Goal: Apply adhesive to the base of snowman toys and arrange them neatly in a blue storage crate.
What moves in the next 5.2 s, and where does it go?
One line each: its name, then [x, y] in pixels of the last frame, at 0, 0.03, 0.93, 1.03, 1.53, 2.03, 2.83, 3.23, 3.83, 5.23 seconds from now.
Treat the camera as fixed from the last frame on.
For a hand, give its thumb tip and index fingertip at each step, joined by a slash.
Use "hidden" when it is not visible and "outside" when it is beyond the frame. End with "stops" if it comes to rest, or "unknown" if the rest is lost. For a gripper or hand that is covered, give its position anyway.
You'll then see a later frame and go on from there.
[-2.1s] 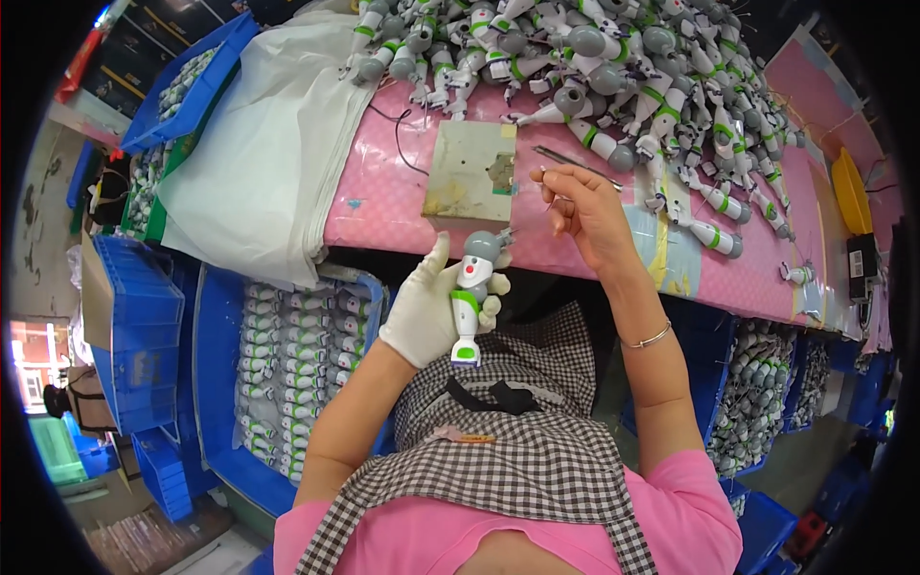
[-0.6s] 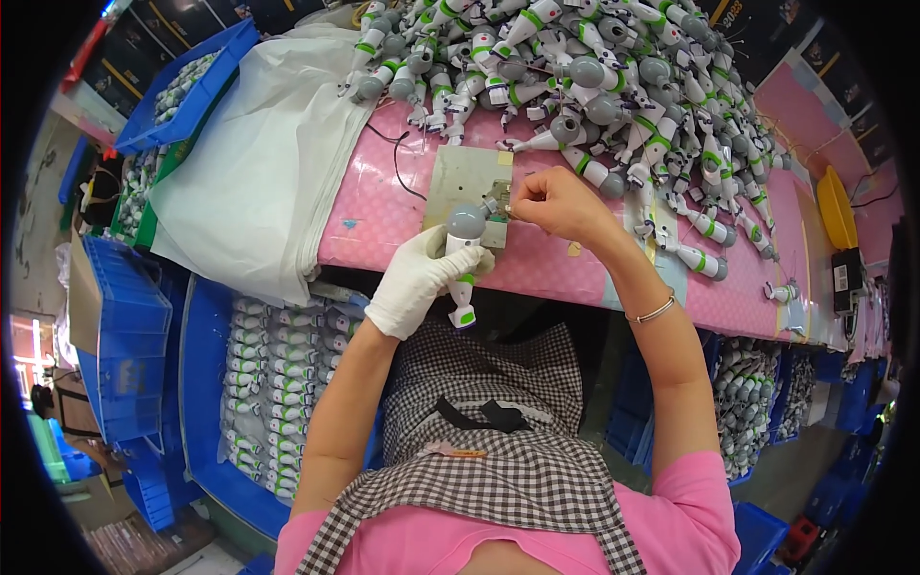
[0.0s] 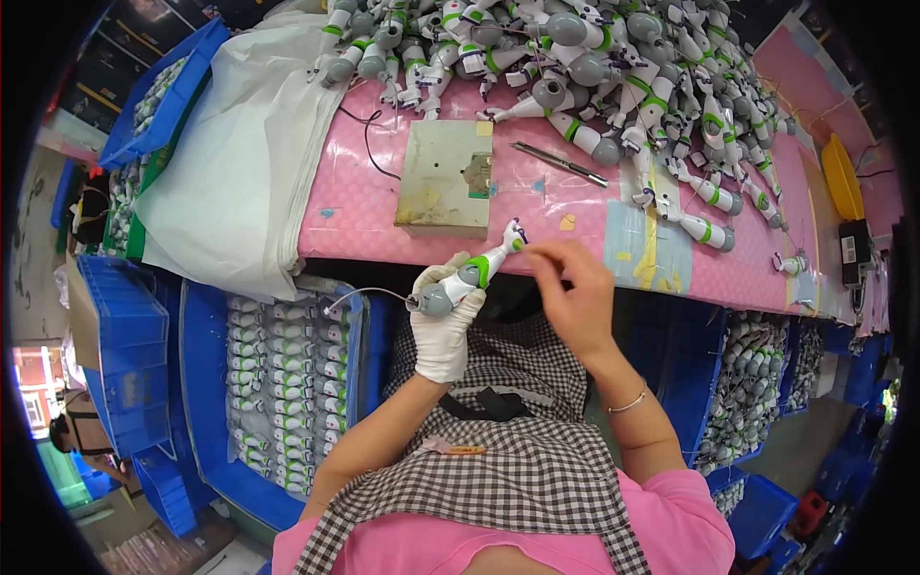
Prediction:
white and green toy part with grey ball end: [467, 276] [469, 276] [360, 306] [306, 340] [247, 405] hidden hidden hidden hidden hidden
white and green toy part with grey ball end: [704, 230] [704, 230] hidden hidden hidden [721, 232] [686, 269] [586, 195] [511, 206] [436, 267]
left hand: [483, 292]/[450, 269] [483, 292]/[450, 268] [330, 294]/[358, 276] [265, 327]/[293, 309] [260, 402]/[256, 405] [211, 372]/[207, 377] [530, 186]/[545, 159] [531, 142]/[535, 118] [449, 163]/[492, 148] [463, 262]/[463, 245]
right hand: [538, 252]/[542, 242] [530, 262]/[532, 250] [543, 173]/[546, 160] [548, 166]/[549, 148] [588, 160]/[591, 149] [695, 229]/[696, 211] [624, 312]/[631, 290] [624, 284]/[581, 238] [525, 296]/[532, 260] [539, 211]/[543, 207]

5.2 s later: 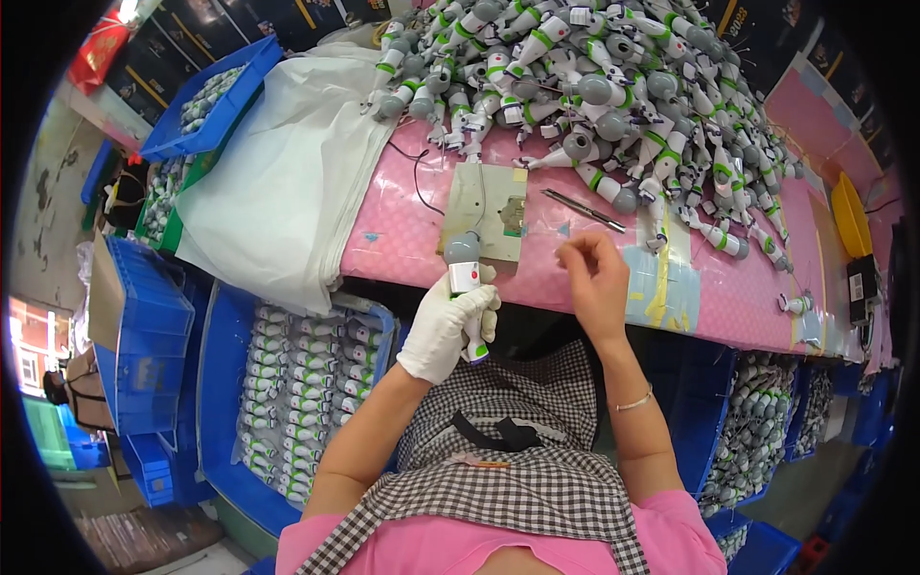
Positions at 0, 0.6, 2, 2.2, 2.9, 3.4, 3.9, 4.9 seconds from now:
white and green toy part with grey ball end: [467, 292] [475, 282] [480, 277] [470, 280] [424, 290] [424, 297] [428, 301] [485, 323]
thin applicator stick: hidden [494, 277] [501, 276] [500, 285] [565, 234] [568, 229] [567, 229] hidden
left hand: [490, 291]/[490, 277] [503, 278]/[491, 273] [504, 278]/[488, 275] [490, 277]/[477, 277] [399, 271]/[444, 247] [406, 273]/[452, 251] [403, 273]/[455, 257] [493, 305]/[500, 315]
right hand: [559, 250]/[563, 246] [507, 290]/[495, 272] [510, 291]/[500, 272] [519, 292]/[507, 276] [579, 240]/[578, 231] [579, 242]/[582, 229] [579, 243]/[583, 230] [544, 220]/[534, 222]

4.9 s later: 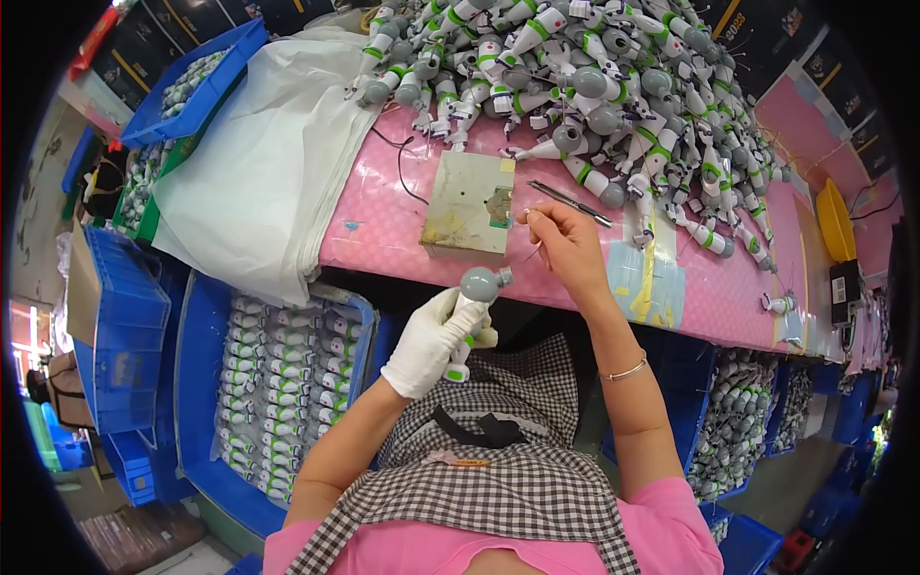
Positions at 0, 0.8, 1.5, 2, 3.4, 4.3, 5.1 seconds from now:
white and green toy part with grey ball end: [469, 318] [464, 266] [222, 406] [231, 442] hidden [232, 435] [232, 435]
left hand: [477, 299]/[483, 309] [464, 233]/[479, 244] [236, 392]/[244, 390] [232, 418]/[230, 430] [236, 439]/[220, 433] [224, 460]/[219, 457] [233, 372]/[223, 370]
right hand: [530, 213]/[520, 215] [520, 211]/[522, 230] [618, 207]/[614, 190] [638, 218]/[648, 207] [615, 230]/[612, 216] [611, 220]/[611, 218] [617, 226]/[617, 221]

